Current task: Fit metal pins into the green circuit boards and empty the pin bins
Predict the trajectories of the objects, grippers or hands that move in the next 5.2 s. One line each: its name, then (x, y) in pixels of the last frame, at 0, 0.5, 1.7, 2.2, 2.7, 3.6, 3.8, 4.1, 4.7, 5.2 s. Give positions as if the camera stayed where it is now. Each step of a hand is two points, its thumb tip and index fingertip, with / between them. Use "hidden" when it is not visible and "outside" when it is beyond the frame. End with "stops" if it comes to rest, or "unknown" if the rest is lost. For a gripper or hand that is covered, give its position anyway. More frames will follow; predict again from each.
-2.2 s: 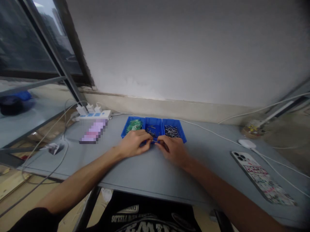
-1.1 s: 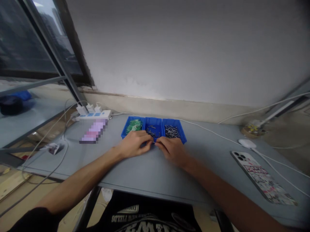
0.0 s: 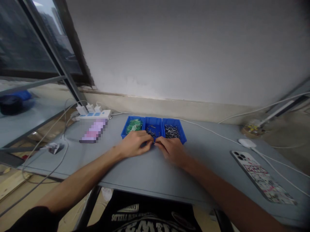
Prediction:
small metal pin: (154, 142) (154, 143) hidden hidden (155, 153) hidden hidden hidden (154, 144) (155, 147)
left hand: (150, 143)/(152, 144) (151, 143)/(153, 144) (147, 133)/(150, 131) (150, 136)/(155, 136) (151, 140)/(156, 139) (152, 141)/(157, 141) (151, 141)/(156, 141) (153, 144)/(155, 145) (154, 146)/(154, 146) (154, 147)/(154, 145)
right hand: (156, 144)/(156, 143) (155, 145)/(156, 144) (156, 151)/(158, 149) (161, 149)/(160, 152) (157, 153)/(156, 154) (154, 161)/(155, 162) (153, 158)/(155, 160) (153, 149)/(154, 149) (155, 146)/(154, 144) (155, 146)/(155, 143)

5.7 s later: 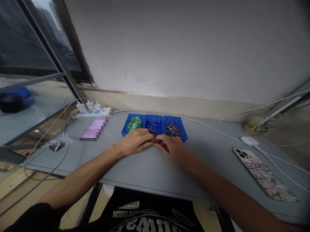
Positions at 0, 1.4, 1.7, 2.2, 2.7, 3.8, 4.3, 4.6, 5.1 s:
left hand: (154, 143)/(153, 143) (152, 141)/(154, 141) (152, 142)/(154, 143) (152, 142)/(154, 142) (152, 141)/(154, 142) (152, 142)/(153, 142) (152, 142)/(153, 143) (153, 143)/(153, 144) (149, 134)/(151, 136)
right hand: (155, 144)/(155, 141) (156, 142)/(157, 142) (156, 142)/(160, 146) (156, 141)/(159, 144) (156, 142)/(158, 142) (155, 143)/(157, 140) (155, 142)/(156, 143) (155, 143)/(157, 143) (177, 123)/(176, 123)

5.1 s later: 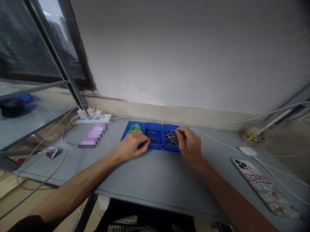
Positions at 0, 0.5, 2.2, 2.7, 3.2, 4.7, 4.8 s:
bunch of green plastic packets: (135, 128) (135, 128) (134, 134) (134, 135) (135, 138) (161, 165) (164, 171)
left hand: (148, 143)/(150, 145) (148, 139)/(148, 141) (133, 139)/(139, 128) (130, 140)/(140, 126) (130, 143)/(139, 132) (154, 167)/(162, 160) (157, 171)/(167, 165)
right hand: (177, 132)/(175, 132) (166, 136)/(165, 132) (175, 139)/(176, 143) (173, 137)/(175, 141) (169, 139)/(170, 144) (173, 135)/(174, 140) (174, 135)/(175, 141)

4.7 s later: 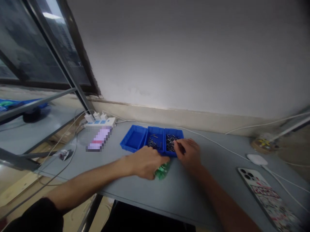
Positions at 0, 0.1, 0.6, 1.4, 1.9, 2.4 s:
bunch of green plastic packets: (162, 170) (164, 176) (163, 176) (160, 178) (159, 175) (159, 175)
left hand: (155, 173)/(163, 166) (158, 176)/(167, 171) (156, 194)/(162, 162) (158, 207)/(164, 168) (138, 153)/(145, 144) (146, 149)/(148, 148)
right hand: (174, 142)/(176, 146) (175, 141)/(176, 147) (174, 142)/(176, 148) (164, 199)/(162, 172) (175, 158)/(174, 144) (173, 152)/(170, 143)

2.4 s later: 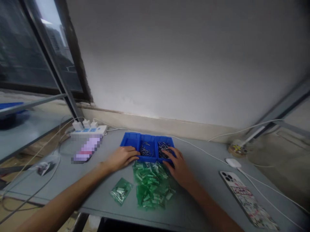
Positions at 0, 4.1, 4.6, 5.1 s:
small green plastic packet: (121, 191) (123, 192) (123, 188) (133, 171)
left hand: (139, 158)/(141, 157) (121, 200)/(127, 190) (116, 198)/(120, 197) (129, 170)/(130, 170)

